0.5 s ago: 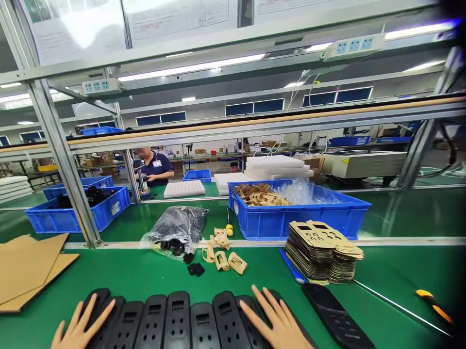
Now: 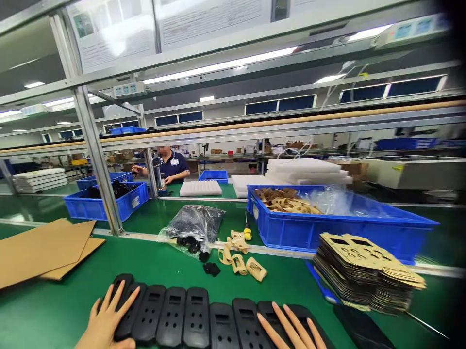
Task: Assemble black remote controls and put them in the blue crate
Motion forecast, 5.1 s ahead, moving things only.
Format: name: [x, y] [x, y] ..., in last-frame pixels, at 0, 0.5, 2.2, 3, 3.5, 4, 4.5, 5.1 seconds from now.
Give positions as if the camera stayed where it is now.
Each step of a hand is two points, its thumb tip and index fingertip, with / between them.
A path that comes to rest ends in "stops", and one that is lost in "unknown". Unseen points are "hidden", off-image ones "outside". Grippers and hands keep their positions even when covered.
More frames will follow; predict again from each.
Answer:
black remote shell: [315, 341] [325, 347] stops
black remote shell: [277, 335] [283, 338] [284, 328] stops
black remote shell: [250, 326] [255, 341] [256, 318] stops
black rubber button pad: hidden hidden hidden hidden [243, 323] [203, 309] [203, 331] [205, 324]
black rubber button pad: hidden hidden hidden hidden [250, 321] [252, 340] [250, 341] [233, 332]
left hand: [133, 339]/[135, 291] outside/[166, 298] [197, 239]/[194, 233] [220, 273]/[219, 267] [237, 332]/[244, 297] [202, 313]/[206, 311] [203, 336]/[207, 326] [217, 338]/[224, 339]

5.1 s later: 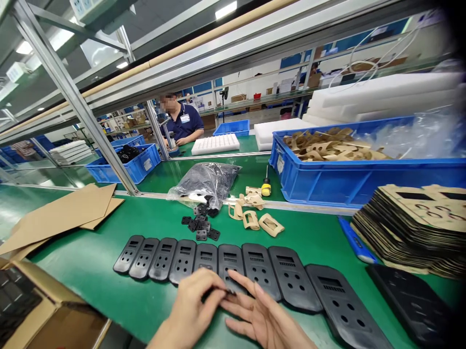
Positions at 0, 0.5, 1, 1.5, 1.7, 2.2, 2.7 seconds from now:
black rubber button pad: [227, 289] [183, 265] stops
black rubber button pad: hidden hidden hidden hidden [197, 221] [228, 289] [227, 296]
left hand: [217, 284]/[223, 285] [180, 259]/[187, 259] [181, 269]/[187, 260] [187, 242]/[192, 232] [193, 225]/[200, 219] [226, 309]/[236, 314] [221, 290]/[219, 282]
right hand: [255, 279]/[228, 271] [252, 276]/[227, 272] [249, 279]/[227, 275] [246, 284]/[224, 281] [243, 288]/[224, 283] [238, 294]/[227, 282] [233, 303]/[228, 297]

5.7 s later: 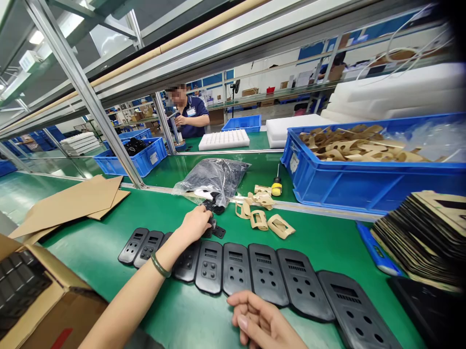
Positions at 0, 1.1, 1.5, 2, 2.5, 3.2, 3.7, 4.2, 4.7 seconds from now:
black rubber button pad: [209, 223] [235, 295] [138, 242] [129, 252] [132, 248] stops
black rubber button pad: hidden [239, 313] [237, 314] [234, 314] [231, 314] [239, 278] [238, 275] stops
black rubber button pad: hidden hidden hidden hidden hidden hidden hidden [221, 235] [261, 271]
left hand: [213, 223]/[212, 216] [228, 296]/[232, 279] [138, 240]/[148, 239] [132, 250]/[136, 248] [128, 250]/[136, 247] [235, 268]/[243, 268] [209, 237]/[216, 235] [221, 238]/[222, 242] [215, 229]/[226, 226]
right hand: [235, 312]/[226, 305] [239, 299]/[235, 304] unknown

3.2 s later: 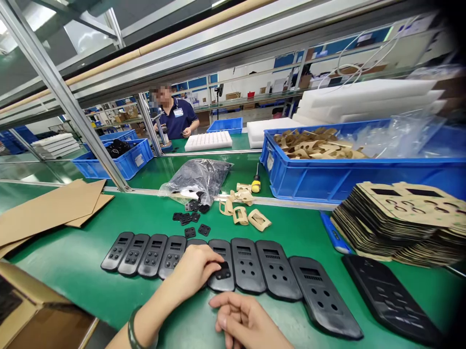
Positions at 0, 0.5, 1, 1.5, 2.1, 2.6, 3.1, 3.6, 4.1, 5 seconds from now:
black rubber button pad: hidden hidden [205, 232] [241, 262] [250, 267] [247, 268] [248, 267] [248, 267] [248, 267] hidden
black rubber button pad: hidden hidden hidden [203, 228] [228, 244] [227, 247] [248, 256] [274, 263] [278, 272] hidden
black rubber button pad: hidden hidden hidden hidden hidden hidden hidden [184, 218] [185, 218] [255, 261]
left hand: [218, 262]/[226, 261] [194, 236]/[201, 233] [206, 236]/[206, 239] [200, 227]/[210, 223] [228, 244]/[226, 237] [227, 244]/[224, 239] [218, 240]/[221, 234] [181, 222]/[184, 222] [185, 219]/[188, 218] [244, 264]/[243, 257]
right hand: [214, 316]/[211, 307] [213, 319]/[210, 310] [224, 287]/[215, 289] [247, 260]/[243, 260] [261, 257]/[254, 257] [250, 273]/[241, 265] [258, 255]/[250, 255] [272, 262]/[264, 249] [287, 279]/[276, 262] [265, 255]/[257, 251]

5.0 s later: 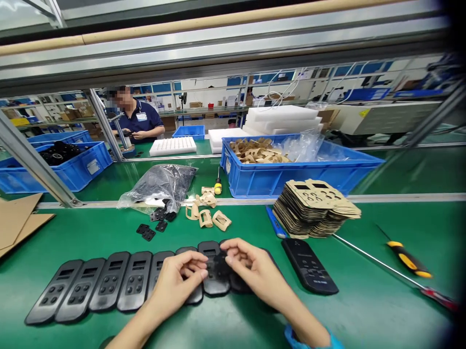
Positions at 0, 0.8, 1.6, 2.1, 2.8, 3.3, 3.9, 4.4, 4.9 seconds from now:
black remote shell: [268, 276] [268, 276] [268, 276] [279, 290] [230, 262] [213, 263] stops
black rubber button pad: [219, 264] [274, 282] [281, 296] [279, 292] [232, 265] [213, 267] stops
left hand: [209, 270]/[209, 263] [212, 299]/[219, 264] [210, 296]/[220, 265] [211, 297]/[220, 264] [217, 314]/[206, 246] [212, 302]/[213, 253] [206, 284]/[209, 247] [214, 303]/[216, 258] [210, 288]/[216, 255]
right hand: [227, 256]/[221, 253] [285, 278]/[269, 274] [290, 291]/[280, 292] [279, 283]/[281, 275] [236, 261]/[236, 258] [293, 257]/[295, 238] [229, 222]/[221, 211] [191, 226]/[182, 216] [256, 169]/[257, 155]

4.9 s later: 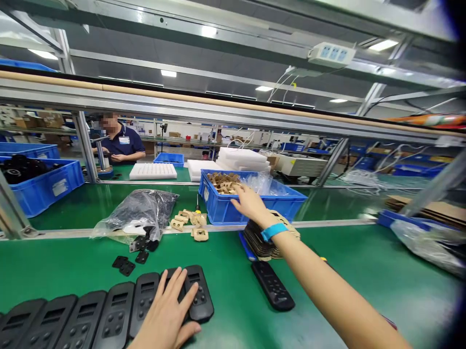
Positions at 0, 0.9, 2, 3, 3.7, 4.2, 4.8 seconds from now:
black remote shell: [198, 294] [198, 294] [198, 294] [204, 284] [200, 298] stops
black rubber button pad: [199, 296] [199, 296] hidden [204, 289] [201, 302] [204, 301] [203, 304]
black adhesive faceplate: hidden [270, 221] [236, 265] [231, 271] [231, 278] [204, 295] [203, 296]
tan backing paper: hidden [270, 221] [206, 286] hidden hidden hidden hidden
left hand: [195, 323]/[202, 283] [189, 303]/[193, 277] [190, 284]/[185, 299] [211, 323]/[187, 252] [192, 282]/[193, 263] stops
right hand: [232, 199]/[232, 188] [257, 217]/[256, 219] [248, 275]/[229, 245] [241, 248]/[215, 248] [239, 250]/[216, 244] [209, 273]/[204, 261] [205, 278]/[200, 263]

